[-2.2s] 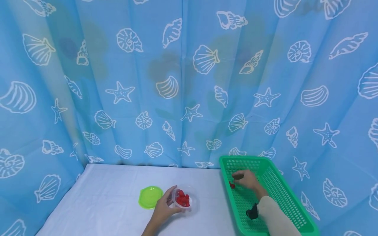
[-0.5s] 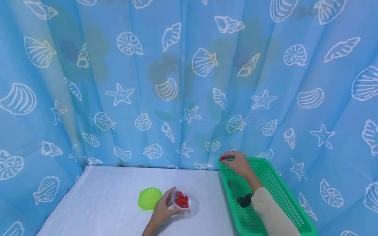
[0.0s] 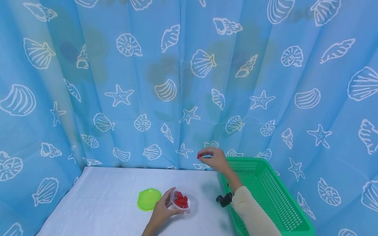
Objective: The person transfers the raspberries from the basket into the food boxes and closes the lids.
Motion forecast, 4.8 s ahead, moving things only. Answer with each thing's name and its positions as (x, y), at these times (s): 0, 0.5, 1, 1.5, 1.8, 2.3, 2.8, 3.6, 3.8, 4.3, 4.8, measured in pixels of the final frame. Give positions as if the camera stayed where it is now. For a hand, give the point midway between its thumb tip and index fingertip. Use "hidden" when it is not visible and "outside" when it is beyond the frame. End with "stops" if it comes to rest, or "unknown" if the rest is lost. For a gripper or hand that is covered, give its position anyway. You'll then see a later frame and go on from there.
red raspberry: (199, 156) (181, 179) (179, 195) (178, 198) (178, 198) hidden hidden hidden hidden hidden hidden
red raspberry: (228, 184) (228, 184) (228, 184) (228, 184) (228, 184) (228, 184) (228, 184) (228, 184) (228, 185) (227, 176) (221, 159)
right hand: (201, 155) (183, 176) (182, 190) (181, 194) (181, 194) (187, 177) (218, 156) (228, 182) (228, 182) (228, 175) (221, 158)

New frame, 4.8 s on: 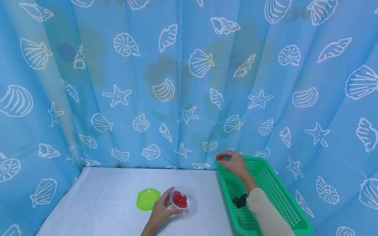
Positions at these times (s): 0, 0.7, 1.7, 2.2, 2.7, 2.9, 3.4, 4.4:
red raspberry: (219, 158) (190, 170) (184, 194) (184, 195) hidden hidden hidden hidden
round lime-green lid: (148, 199) (148, 199) (148, 199) (148, 199) (148, 199) (148, 199) (149, 199) (144, 207)
left hand: (182, 194) (182, 194) (182, 193) (182, 193) (181, 193) (179, 194) (150, 181) (140, 190)
right hand: (220, 157) (192, 168) (186, 192) (186, 193) (186, 192) (184, 189) (160, 192) (154, 203)

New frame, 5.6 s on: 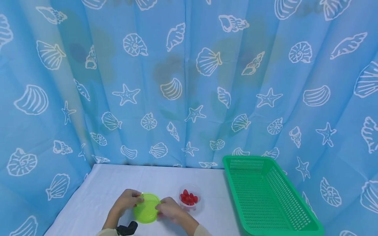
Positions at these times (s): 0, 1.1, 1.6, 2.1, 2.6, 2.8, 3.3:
round lime-green lid: (146, 208) (181, 180) (189, 190) (190, 194) (188, 191) (187, 186) (186, 184)
clear round plastic food box: (190, 198) (190, 198) (190, 198) (190, 198) (189, 196) (188, 191) (187, 189)
left hand: (147, 195) (174, 177) (181, 183) (181, 186) (180, 182) stops
right hand: (161, 202) (195, 173) (203, 182) (204, 185) (202, 184) (201, 179) (199, 179)

